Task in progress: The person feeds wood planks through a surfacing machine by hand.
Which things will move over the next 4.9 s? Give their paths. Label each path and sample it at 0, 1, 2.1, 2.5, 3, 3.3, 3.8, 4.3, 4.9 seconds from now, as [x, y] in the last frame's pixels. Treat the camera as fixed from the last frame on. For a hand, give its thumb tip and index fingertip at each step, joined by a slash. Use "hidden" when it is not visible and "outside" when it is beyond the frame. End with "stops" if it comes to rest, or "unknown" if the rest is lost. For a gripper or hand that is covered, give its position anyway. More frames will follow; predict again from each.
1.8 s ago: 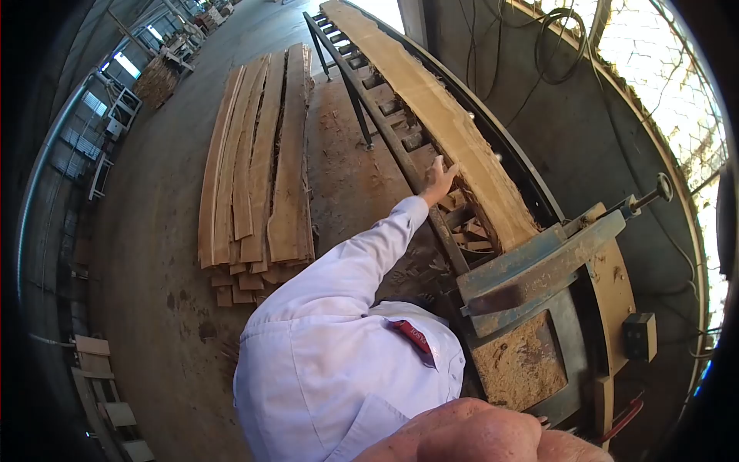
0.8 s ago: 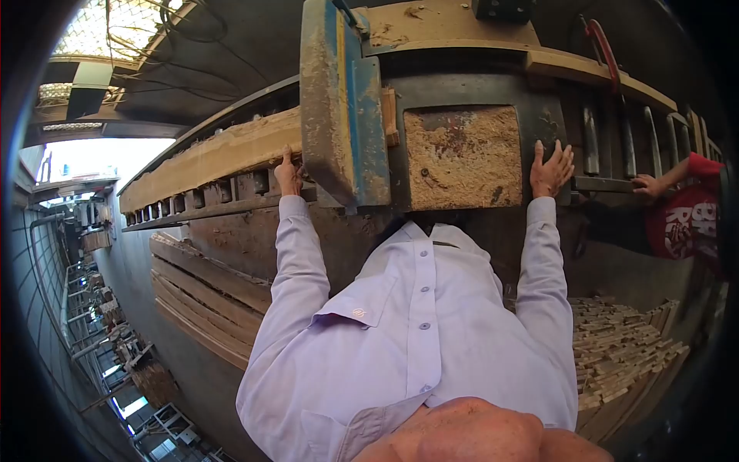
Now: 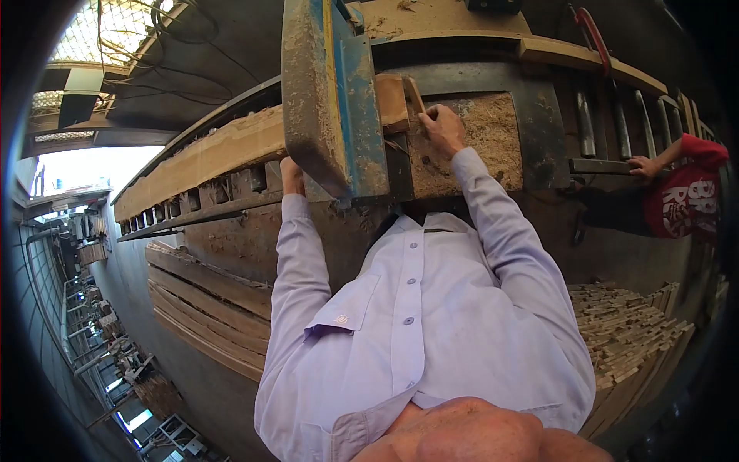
long bark-edged wood plank: [231, 148] [231, 150] [238, 139] [243, 136] [237, 143] [247, 133] [252, 125] [254, 127] [232, 145]
left hand: [295, 145]/[301, 150] [298, 209]/[305, 202] [282, 149]/[294, 145] [283, 151]/[294, 154] [264, 148]/[279, 144] [274, 147]/[289, 144] [282, 149]/[297, 146] [257, 153]/[268, 155] [257, 153]/[268, 164]
right hand: [422, 116]/[431, 115] [461, 150]/[456, 146] [531, 143]/[555, 133] [513, 124]/[541, 110] [513, 110]/[535, 99] [516, 104]/[532, 95] [519, 103]/[534, 95] [520, 103]/[535, 95] [513, 103]/[530, 95]

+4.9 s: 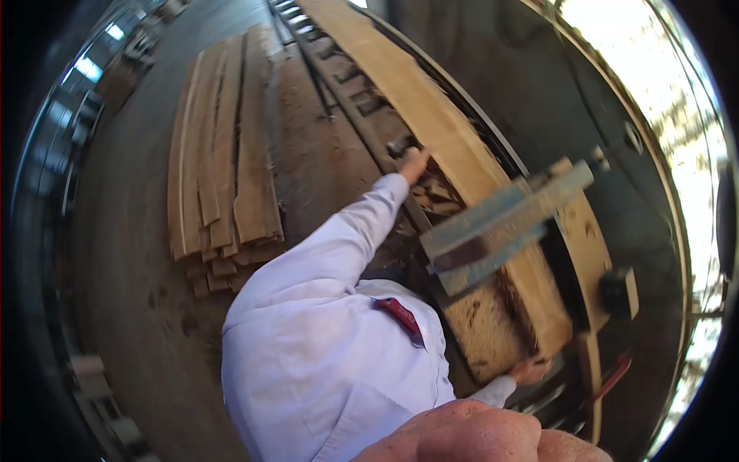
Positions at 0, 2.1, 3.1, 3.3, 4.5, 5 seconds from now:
long bark-edged wood plank: [436, 121] [436, 119] [437, 129] [448, 135] [471, 150] [476, 155]
short wood board: hidden [556, 403] [571, 421] [571, 421] hidden hidden
left hand: [431, 146]/[420, 156] [434, 145]/[430, 156] [444, 186]/[439, 191] [442, 186]/[438, 189] [441, 164]/[446, 168] [454, 169]/[457, 180]
right hand: [543, 351]/[552, 359] [529, 403]/[540, 405] [516, 367]/[529, 365] [514, 364]/[527, 361] [541, 359]/[550, 367] [548, 355]/[554, 363]

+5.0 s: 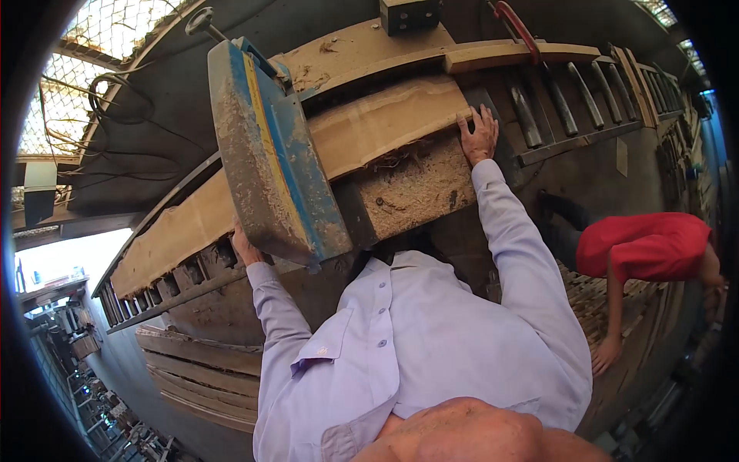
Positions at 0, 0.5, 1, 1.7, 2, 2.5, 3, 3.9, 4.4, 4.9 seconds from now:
long bark-edged wood plank: [210, 211] [213, 211] [220, 204] [200, 220] [202, 219] [218, 205] [235, 194] [194, 226] [198, 222] [222, 208]
left hand: [235, 219]/[248, 213] [233, 224]/[248, 218] [226, 228]/[236, 223] [221, 229]/[232, 235] [218, 232]/[231, 243] [222, 228]/[231, 233] [221, 227]/[232, 232] [222, 230]/[236, 233] [216, 230]/[224, 227] [252, 235]/[264, 234]
right hand: [458, 117]/[474, 106] [453, 120]/[469, 108] [451, 118]/[465, 107] [453, 118]/[470, 106] [451, 118]/[470, 108] [450, 132]/[458, 126] [381, 143]/[377, 144] [546, 129]/[545, 130] [462, 163]/[472, 144] [454, 140]/[471, 124]

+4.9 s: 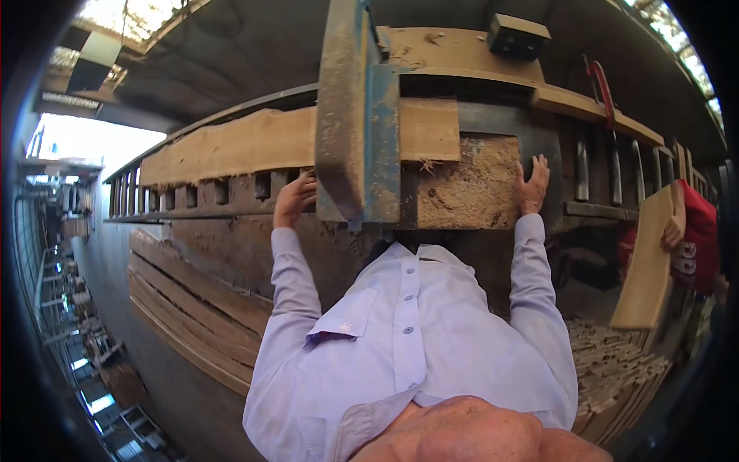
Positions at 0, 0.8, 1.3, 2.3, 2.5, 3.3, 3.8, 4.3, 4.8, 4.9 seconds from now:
long bark-edged wood plank: [283, 139] [271, 138] [275, 136] [282, 132] [298, 129] [302, 133] [306, 133] [317, 131] [317, 133] [267, 140]
left hand: [301, 176]/[311, 179] [305, 173]/[313, 170] [293, 153]/[302, 151] [309, 160]/[316, 159] [290, 161]/[304, 161] [278, 160]/[286, 170] [275, 160]/[292, 168] stops
right hand: [519, 165]/[537, 157] [521, 163]/[539, 153] [521, 162]/[539, 152] [524, 156]/[542, 150] [523, 157]/[539, 150] [521, 155]/[537, 148] [521, 159]/[536, 159] [462, 156]/[456, 154] [468, 175]/[463, 176] [485, 186]/[480, 186]

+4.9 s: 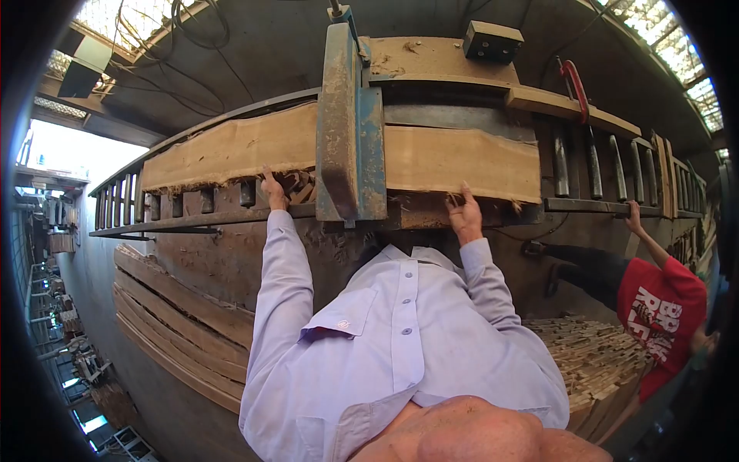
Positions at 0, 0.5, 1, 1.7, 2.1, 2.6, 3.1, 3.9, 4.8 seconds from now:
long bark-edged wood plank: [254, 147] [244, 149] [240, 150] [320, 142] [365, 134] [380, 130] [384, 129] [340, 128] [339, 134]
short wood board: [460, 162] [558, 161] [568, 167] [568, 167] [568, 167] hidden hidden hidden hidden
left hand: [263, 165]/[277, 171] [263, 167]/[277, 175] [249, 170]/[255, 172] [262, 178]/[270, 185] [278, 172]/[282, 172] [300, 179]/[303, 178] [289, 169]/[292, 168] [264, 162]/[271, 172] [266, 163]/[271, 177]
right hand: [466, 184]/[461, 185] [571, 175]/[568, 176] [496, 182]/[506, 169] [502, 175]/[519, 163] [502, 171]/[520, 159] [503, 159]/[522, 150] stops

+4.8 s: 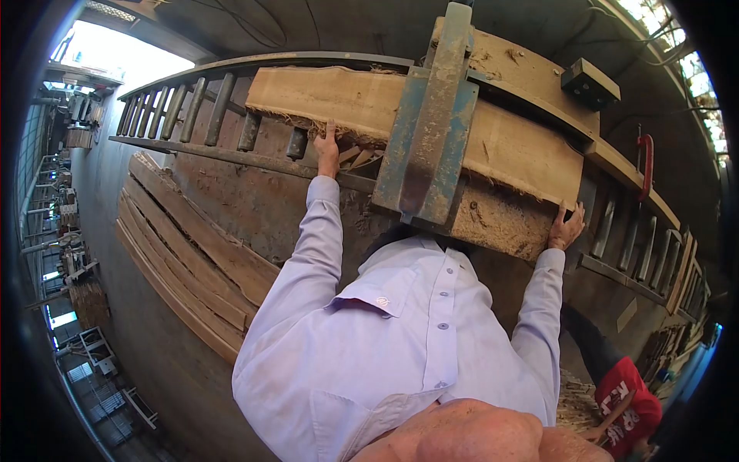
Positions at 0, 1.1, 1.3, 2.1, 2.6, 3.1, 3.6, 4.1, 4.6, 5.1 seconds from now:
long bark-edged wood plank: [421, 119] [407, 116] [405, 116] [339, 99] [336, 99] [339, 99] [419, 128] [424, 128] [498, 149] [508, 167]
short wood board: hidden hidden hidden [546, 206] [617, 235] stops
left hand: [330, 121]/[328, 135] [330, 123]/[331, 135] [332, 122]/[327, 134] [335, 120]/[333, 141] [333, 120]/[332, 139] [324, 117]/[329, 118] [358, 148]/[356, 156] [317, 111]/[308, 109] [361, 125]/[359, 119] [369, 144]/[370, 140]
right hand: [564, 202]/[580, 202] [558, 218]/[561, 214] [530, 207]/[525, 196] [561, 238]/[558, 232] [603, 239]/[608, 238] [556, 221]/[571, 216] [557, 219]/[573, 215] [559, 220]/[577, 218] [553, 215]/[568, 208] [557, 228]/[576, 225]

